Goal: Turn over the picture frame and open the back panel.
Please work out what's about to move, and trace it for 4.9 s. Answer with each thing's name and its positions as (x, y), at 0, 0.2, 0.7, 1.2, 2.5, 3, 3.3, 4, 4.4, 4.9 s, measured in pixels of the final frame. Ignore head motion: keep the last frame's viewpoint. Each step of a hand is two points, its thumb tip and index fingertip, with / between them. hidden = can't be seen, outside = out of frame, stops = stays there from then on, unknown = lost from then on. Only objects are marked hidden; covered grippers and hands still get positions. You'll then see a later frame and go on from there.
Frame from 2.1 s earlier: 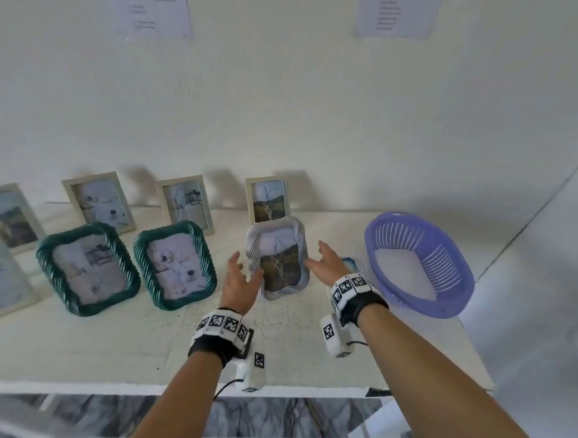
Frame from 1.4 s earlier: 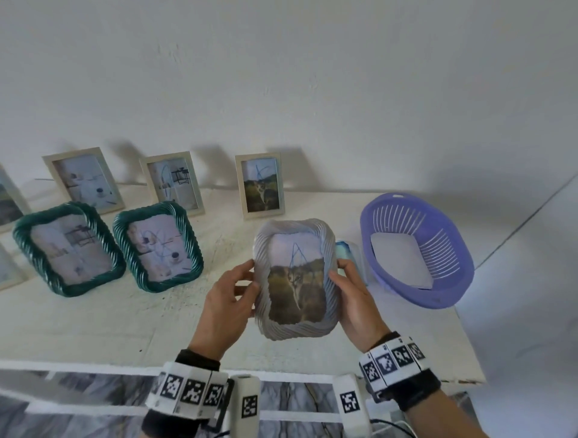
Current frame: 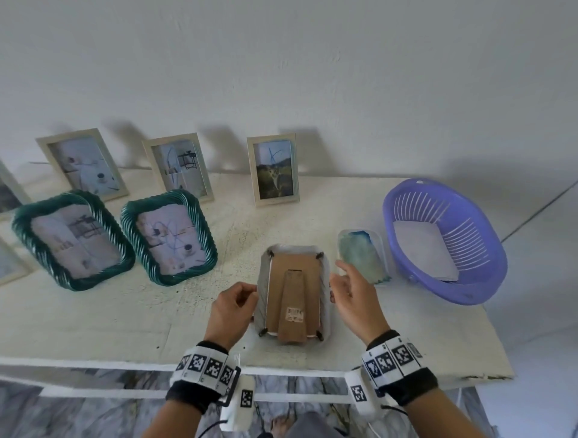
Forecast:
gray woven picture frame: (294, 294) (295, 303) (295, 302) (295, 302) (292, 302) (293, 303) (290, 303) (286, 304) (277, 301) (273, 303)
brown cardboard back panel: (294, 296) (295, 304) (295, 304) (294, 304) (291, 304) (292, 306) (291, 306) (285, 305) (306, 290) (335, 320)
left hand: (254, 295)/(260, 294) (257, 300)/(263, 300) (292, 304)/(260, 275) (285, 299)/(265, 276) (290, 321)/(263, 273) (292, 322)/(266, 272) (280, 337)/(260, 278) (259, 331)/(261, 301) (248, 330)/(250, 299) (243, 330)/(246, 298)
right hand: (332, 276)/(333, 261) (328, 281)/(328, 267) (321, 284)/(312, 263) (302, 300)/(305, 271) (330, 329)/(307, 325) (333, 328)/(314, 319) (323, 339)/(307, 325) (270, 320)/(294, 287) (318, 299)/(309, 279) (335, 344)/(335, 316)

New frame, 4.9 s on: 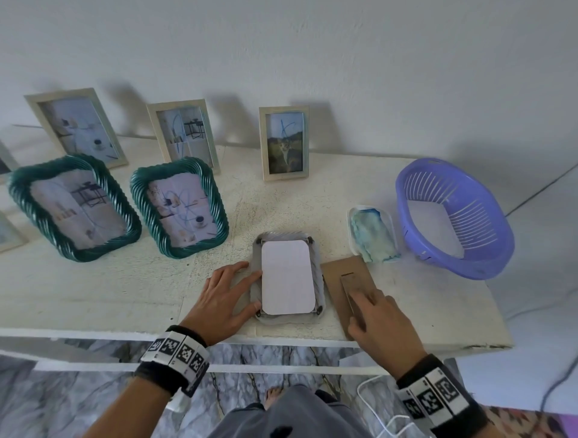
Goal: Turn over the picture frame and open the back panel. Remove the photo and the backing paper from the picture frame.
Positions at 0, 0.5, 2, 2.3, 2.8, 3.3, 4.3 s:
brown cardboard back panel: (351, 294) (354, 296) (356, 278) stops
deer landscape photo: (288, 277) (288, 277) (288, 257) (316, 255) (385, 276) (442, 305) (436, 282)
pale still-life photo: (435, 228) (435, 228) (435, 228) (435, 228) (435, 228) (435, 228) (468, 229)
left hand: (259, 303)/(259, 273) (260, 302)/(260, 273) (258, 304)/(259, 276) (259, 303)/(261, 278) (309, 261)/(306, 243) (426, 254)/(420, 236) (435, 263)/(423, 243)
right hand: (350, 316)/(349, 290) (346, 310)/(351, 295) (298, 289)/(288, 268) (335, 276)/(325, 257) (413, 306)/(400, 288) (476, 331)/(456, 322) (511, 223)/(499, 225)

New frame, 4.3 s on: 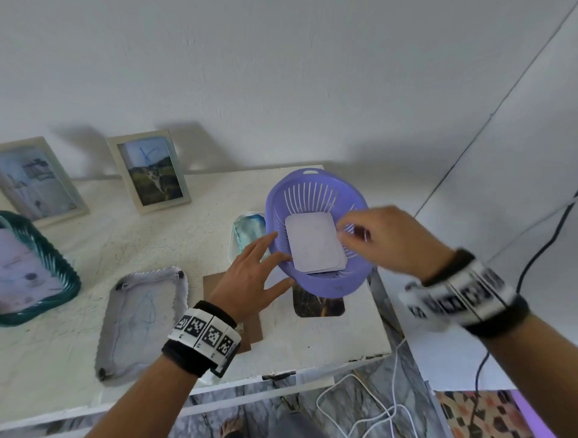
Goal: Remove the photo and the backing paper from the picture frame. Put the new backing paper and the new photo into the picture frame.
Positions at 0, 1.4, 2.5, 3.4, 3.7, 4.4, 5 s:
brown cardboard back panel: (232, 312) (232, 312) (232, 312) (232, 312) (226, 313) (140, 324) (141, 324)
pale still-life photo: (315, 242) (219, 210) (45, 334) outside outside outside hidden
left hand: (293, 282)/(289, 260) (212, 222)/(213, 208) (126, 320)/(120, 301) (110, 328)/(108, 308) (94, 338)/(107, 318) (99, 341)/(110, 323) (99, 342)/(112, 327)
right hand: (338, 234)/(337, 234) (250, 165)/(233, 159) (170, 311)/(171, 296) (180, 303)/(192, 297) (215, 320)/(248, 308) (120, 326)/(161, 313) (119, 331)/(161, 310)

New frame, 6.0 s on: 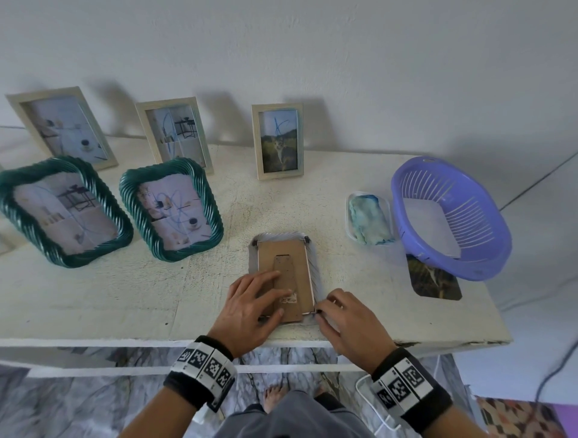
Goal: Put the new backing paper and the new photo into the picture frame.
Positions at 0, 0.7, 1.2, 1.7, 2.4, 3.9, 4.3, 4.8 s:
left hand: (281, 311)/(287, 294) (281, 311)/(287, 294) (282, 311)/(288, 294) (258, 323)/(254, 316) (266, 285)/(266, 277) (270, 263)/(254, 243) (270, 254)/(260, 243) (247, 237)/(252, 244)
right hand: (318, 316)/(318, 315) (315, 313)/(318, 313) (309, 315)/(306, 305) (306, 319)/(298, 309) (305, 280)/(300, 267) (299, 270)/(292, 251) (299, 269)/(292, 251) (272, 282)/(280, 262)

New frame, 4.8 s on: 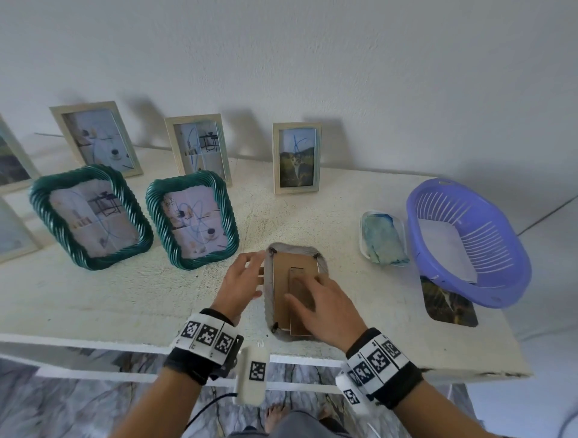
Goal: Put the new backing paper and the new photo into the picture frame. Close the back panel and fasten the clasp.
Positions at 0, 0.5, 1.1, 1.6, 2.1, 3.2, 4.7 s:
gray woven picture frame: (296, 291) (316, 285) (302, 306) stops
pale still-life photo: hidden (313, 283) (300, 303) stops
blue-green stained cloth: (384, 238) (384, 238) (384, 238) (378, 224) (317, 254) (303, 270) (309, 280)
left hand: (263, 249)/(266, 256) (284, 277)/(283, 262) (275, 303)/(272, 291) (272, 298)/(275, 279) stops
right hand: (285, 295)/(293, 275) (339, 276)/(326, 276) (347, 256)/(349, 256) (372, 237)/(377, 220) (320, 266)/(312, 250) (316, 287)/(303, 271) (322, 293)/(314, 285)

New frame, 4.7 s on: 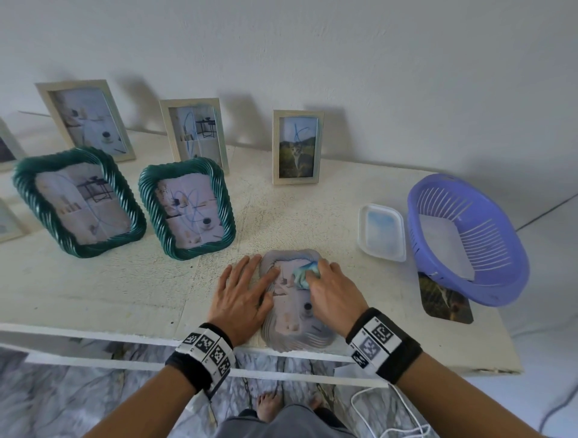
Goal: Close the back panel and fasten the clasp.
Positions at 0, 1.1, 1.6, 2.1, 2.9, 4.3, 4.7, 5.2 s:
blue-green stained cloth: (307, 275) (302, 319) (304, 321) (308, 293) (305, 325) (383, 221) (390, 234) (390, 234)
left hand: (268, 294)/(273, 272) (269, 293)/(273, 270) (271, 293)/(274, 270) (270, 293)/(274, 271) (269, 294)/(272, 268) (269, 292)/(274, 265) (270, 286)/(263, 270) (313, 286)/(281, 268)
right hand: (320, 287)/(312, 279) (319, 340)/(308, 328) (312, 334)/(300, 323) (319, 300)/(305, 290) (314, 330)/(304, 330) (353, 238)/(377, 218) (319, 287)/(331, 261) (328, 281)/(320, 283)

